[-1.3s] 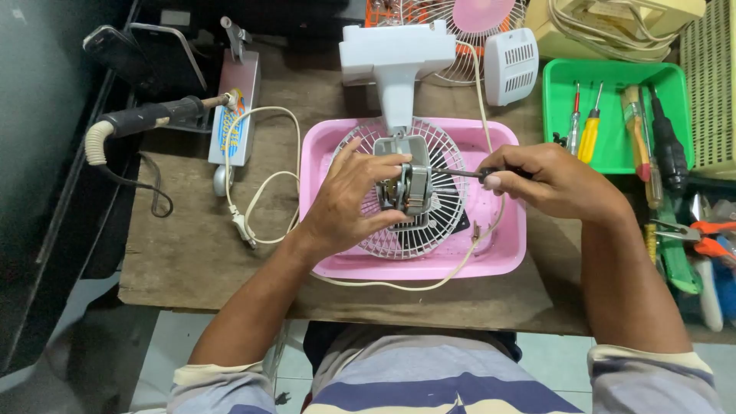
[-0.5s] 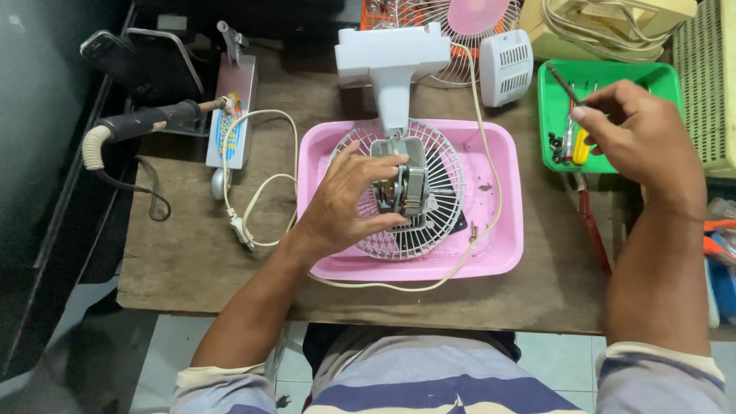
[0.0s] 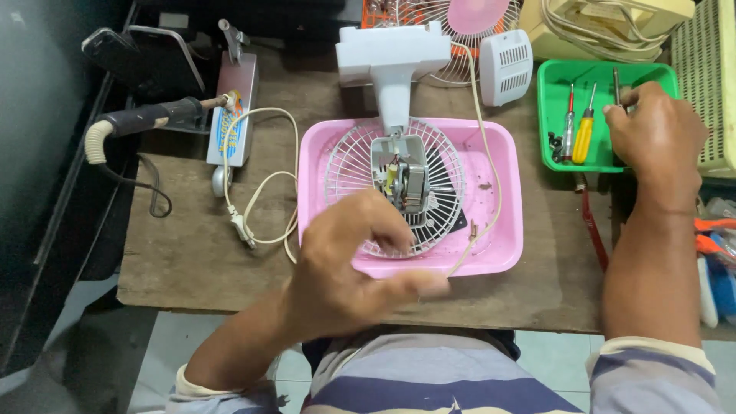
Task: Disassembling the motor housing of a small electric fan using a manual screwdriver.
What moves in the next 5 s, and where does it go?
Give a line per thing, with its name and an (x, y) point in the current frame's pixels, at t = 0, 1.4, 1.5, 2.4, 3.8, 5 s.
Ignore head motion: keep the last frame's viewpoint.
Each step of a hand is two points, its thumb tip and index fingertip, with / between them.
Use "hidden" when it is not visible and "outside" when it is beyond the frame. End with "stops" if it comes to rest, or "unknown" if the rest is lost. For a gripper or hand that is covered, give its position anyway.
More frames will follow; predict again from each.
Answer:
black-handled screwdriver: (618, 97) (593, 126) stops
long metal screw: hidden hidden hidden hidden (565, 117) (433, 196)
left hand: (444, 277)/(403, 247) (409, 225)/(421, 156) (408, 218)/(421, 158) (411, 221)/(411, 162) (415, 253)/(389, 207) (419, 264)/(392, 208)
right hand: (607, 109)/(628, 108) (607, 108)/(620, 102) (604, 110)/(604, 108) (555, 116)/(546, 118) (582, 104)/(573, 99) (444, 206)/(442, 192)

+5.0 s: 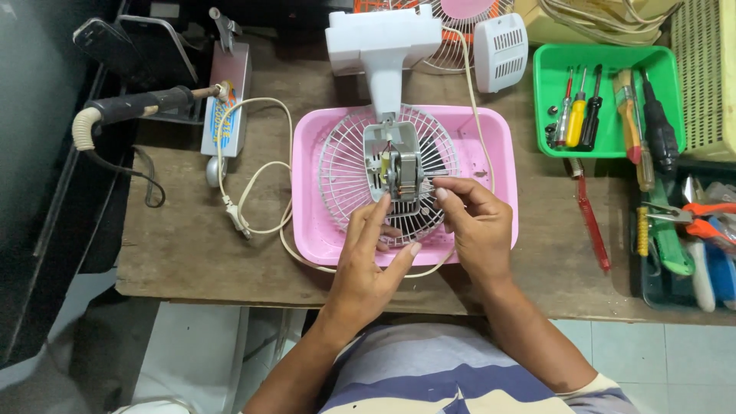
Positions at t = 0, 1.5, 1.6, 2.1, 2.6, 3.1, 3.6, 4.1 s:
long metal screw: (429, 183) (419, 189) (419, 190) (422, 191) (419, 197) hidden hidden hidden
left hand: (415, 250)/(388, 195) (413, 248)/(388, 196) (413, 249)/(389, 195) (406, 245)/(388, 196) (398, 240)/(388, 196) (387, 221)/(387, 193) (390, 224)/(389, 194) (395, 212)/(389, 199)
right hand: (440, 192)/(439, 179) (424, 197)/(421, 188) (424, 198)/(422, 188) (430, 205)/(422, 190) (432, 210)/(426, 193) (438, 210)/(431, 196) (437, 207)/(430, 192) (469, 192)/(463, 179)

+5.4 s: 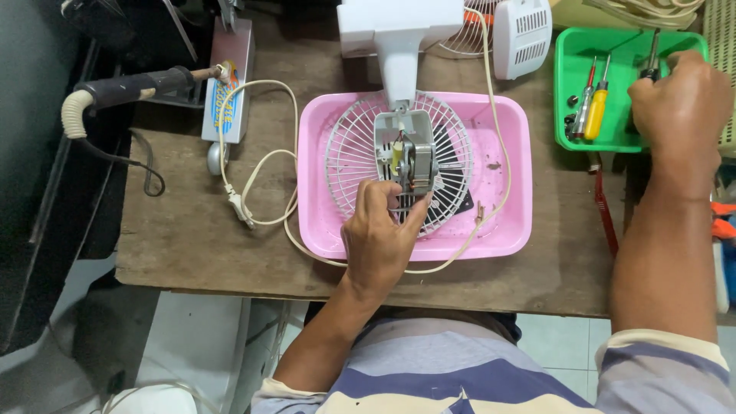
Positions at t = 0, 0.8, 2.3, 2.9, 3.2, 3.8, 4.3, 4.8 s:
black-handled screwdriver: (651, 71) (502, 176) (490, 185) stops
right hand: (655, 88)/(674, 63) (505, 193)/(490, 167) (489, 200)/(482, 183) (490, 197)/(481, 175) (494, 203)/(497, 169) (499, 194)/(493, 177) (501, 185)/(490, 174) (498, 185)/(485, 179)

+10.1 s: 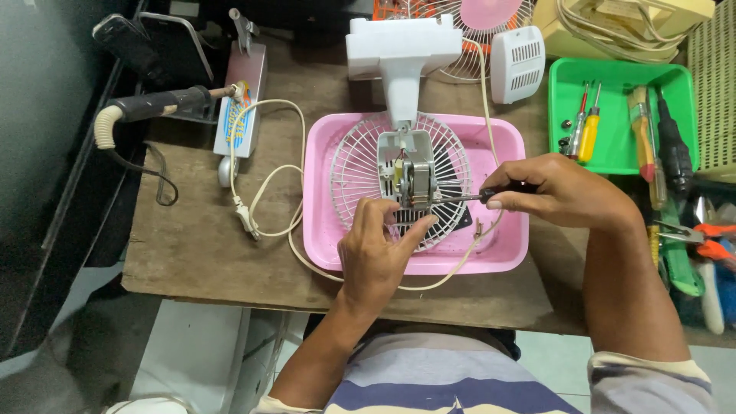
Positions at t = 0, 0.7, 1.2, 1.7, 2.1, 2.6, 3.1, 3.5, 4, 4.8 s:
black-handled screwdriver: (485, 195) (481, 197) (532, 169) (495, 168) (489, 166) stops
left hand: (432, 221)/(395, 210) (442, 203)/(400, 162) (431, 197)/(398, 164) (419, 193)/(389, 160) (419, 193)/(390, 159) (422, 194)/(393, 163) stops
right hand: (493, 204)/(481, 196) (488, 204)/(476, 200) (537, 183)/(535, 174) (494, 184)/(497, 168) (489, 183)/(492, 165) (490, 180)/(488, 166) (487, 186)/(487, 165) stops

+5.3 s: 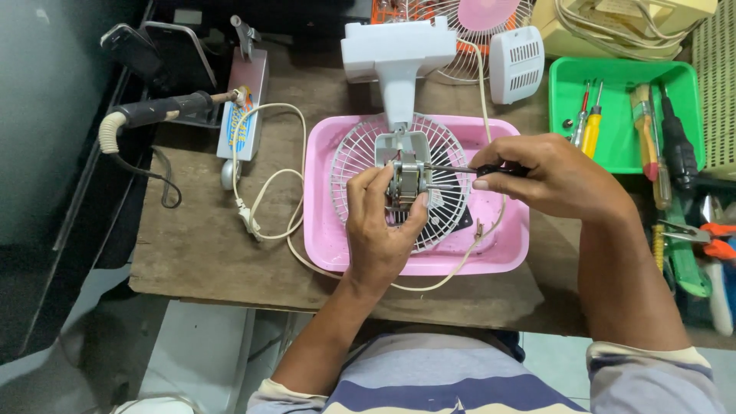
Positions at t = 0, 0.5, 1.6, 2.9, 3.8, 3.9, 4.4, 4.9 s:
black-handled screwdriver: (483, 170) (542, 209) (500, 198) (492, 204) (488, 199) stops
left hand: (421, 194)/(392, 166) (426, 195)/(395, 165) (408, 218)/(408, 159) (388, 199)/(413, 165) (390, 199)/(416, 162) stops
right hand: (478, 188)/(474, 170) (532, 252)/(514, 202) (494, 212)/(486, 198) (499, 219)/(486, 192) (497, 211)/(482, 186) (500, 216)/(478, 189) (499, 212)/(479, 189) (494, 217)/(488, 195)

